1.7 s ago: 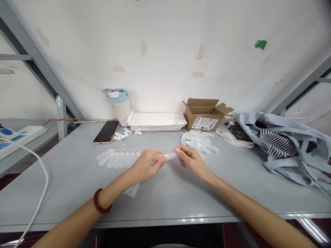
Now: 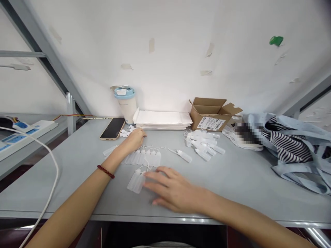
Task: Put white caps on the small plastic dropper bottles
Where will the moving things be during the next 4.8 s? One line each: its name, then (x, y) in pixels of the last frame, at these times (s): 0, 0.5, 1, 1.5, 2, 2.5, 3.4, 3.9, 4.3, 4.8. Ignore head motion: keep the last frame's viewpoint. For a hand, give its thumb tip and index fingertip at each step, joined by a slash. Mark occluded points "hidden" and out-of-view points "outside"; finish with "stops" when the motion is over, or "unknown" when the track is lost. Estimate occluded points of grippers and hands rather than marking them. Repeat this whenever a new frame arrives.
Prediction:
small translucent dropper bottle: (140, 183) (144, 182) (153, 178) (162, 176) (161, 181) (160, 180) (161, 180) (162, 178) (175, 165) (180, 158)
small white cap: hidden hidden hidden hidden (142, 137) (147, 137) (153, 138) (157, 145) (162, 146) (166, 151)
right hand: (155, 202)/(145, 184) (150, 211)/(140, 191) (154, 194)/(153, 187) (163, 181)/(163, 176) (163, 189)/(155, 175) (162, 191)/(154, 174) (165, 188)/(157, 179) (166, 184)/(159, 181) (170, 171)/(167, 165) (176, 160)/(174, 157)

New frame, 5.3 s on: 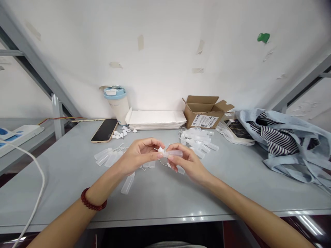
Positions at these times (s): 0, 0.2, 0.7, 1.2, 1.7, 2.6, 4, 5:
small translucent dropper bottle: (174, 154) (173, 154) (175, 150) (171, 154) (172, 153) (177, 156) (175, 161) (172, 157)
small white cap: (161, 150) (160, 149) (162, 148) (164, 149) (165, 151) (164, 146) (170, 158) (167, 156)
left hand: (163, 153)/(164, 149) (163, 152)/(164, 149) (164, 150)/(164, 147) (164, 151)/(165, 147) (166, 153)/(168, 149) (165, 147)/(164, 144) (170, 159)/(173, 158) (167, 152)/(166, 156)
right hand: (169, 156)/(167, 154) (169, 155)/(167, 152) (171, 151)/(169, 149) (168, 157)/(162, 150) (170, 155)/(165, 149) (176, 148)/(172, 157) (172, 154)/(172, 168) (168, 157)/(170, 156)

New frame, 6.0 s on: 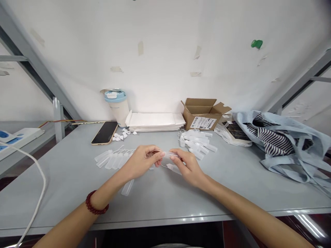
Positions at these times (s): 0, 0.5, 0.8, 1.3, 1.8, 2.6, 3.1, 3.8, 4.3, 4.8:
small translucent dropper bottle: (127, 187) (127, 187) (127, 187) (127, 187) (127, 187) (127, 187) (151, 168) (176, 148) (174, 155) (173, 157)
small white cap: (164, 154) (167, 153) (165, 156) (165, 152) (167, 151) (170, 149) (170, 149) hidden hidden hidden
small white cap: hidden hidden hidden hidden hidden hidden hidden (159, 147) (166, 148) (166, 152)
left hand: (165, 153)/(165, 159) (165, 155)/(166, 157) (166, 155)/(161, 165) (158, 149)/(160, 147) (135, 136)/(139, 137) (134, 137)/(139, 136) (135, 140)/(139, 140) (161, 147)/(163, 144) (167, 150)/(169, 150) (169, 154)/(168, 153)
right hand: (171, 156)/(168, 159) (173, 151)/(178, 161) (172, 153)/(180, 161) (170, 157)/(167, 155) (163, 171)/(164, 160) (151, 171)/(150, 169) (128, 199)/(135, 187) (173, 148)/(175, 137) (172, 154)/(167, 145) (172, 154)/(167, 147)

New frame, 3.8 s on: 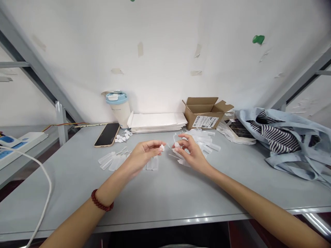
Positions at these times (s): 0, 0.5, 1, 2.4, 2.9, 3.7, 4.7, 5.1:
small translucent dropper bottle: (180, 148) (178, 156) (178, 158) (179, 166) (180, 164) (178, 155) (176, 156) (176, 159)
small white cap: (162, 147) (169, 149) (170, 153) (173, 163) (173, 161) (171, 154) (170, 156) (169, 159)
left hand: (164, 148)/(166, 145) (171, 150)/(173, 150) (173, 154)/(171, 154) (176, 165)/(179, 164) (175, 165)/(179, 161) (171, 154)/(168, 160) (172, 155)/(166, 168) (171, 152)/(158, 165)
right hand: (177, 148)/(178, 137) (176, 154)/(171, 145) (176, 154)/(170, 148) (174, 156)/(170, 153) (175, 154)/(171, 152) (176, 153)/(174, 156) (176, 153)/(174, 157) (174, 160)/(171, 157)

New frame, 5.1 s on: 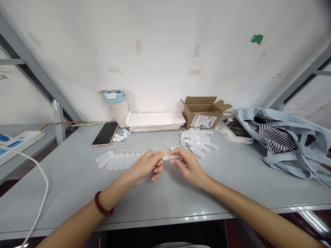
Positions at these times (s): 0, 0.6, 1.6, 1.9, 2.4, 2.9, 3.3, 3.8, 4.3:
left hand: (168, 151)/(155, 164) (169, 159)/(167, 164) (170, 154)/(171, 160) (171, 159)/(173, 155) (170, 158)/(169, 165) (169, 151)/(166, 164) (169, 158)/(164, 168) (169, 157)/(168, 161) (167, 161)/(165, 165)
right hand: (171, 159)/(168, 156) (174, 150)/(174, 158) (175, 150)/(173, 155) (176, 148)/(176, 158) (174, 151)/(173, 159) (174, 154)/(171, 152) (175, 155)/(171, 156) (174, 153)/(170, 152) (174, 153)/(171, 156)

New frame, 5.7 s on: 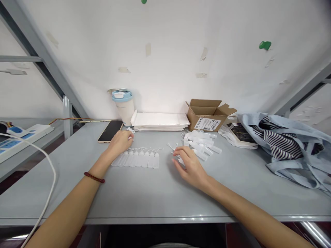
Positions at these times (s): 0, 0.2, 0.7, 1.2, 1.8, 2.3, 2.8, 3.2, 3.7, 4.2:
small translucent dropper bottle: (180, 158) (179, 158) (188, 153) (188, 153) hidden hidden hidden hidden hidden hidden
small translucent dropper bottle: (157, 161) (157, 161) (157, 161) (157, 160) (169, 152) (168, 151) (168, 151) (169, 152) (170, 154) (171, 155)
small white cap: hidden hidden (143, 136) (149, 138) (153, 142) (158, 142) (159, 141) (162, 145) (163, 147) (164, 151)
left hand: (130, 139)/(133, 138) (134, 136)/(136, 135) (145, 139)/(145, 135) (152, 142)/(150, 138) (157, 145)/(157, 137) (161, 145)/(162, 141) (160, 142)/(159, 141) (164, 145)/(164, 144) (163, 149)/(164, 144) (164, 152)/(164, 149)
right hand: (176, 160)/(173, 157) (175, 161)/(172, 159) (167, 165)/(167, 168) (158, 159)/(164, 166) (168, 154)/(171, 154) (172, 147)/(168, 157) (171, 147)/(169, 158) (171, 147)/(168, 157) (172, 147)/(169, 158) (169, 148)/(170, 159)

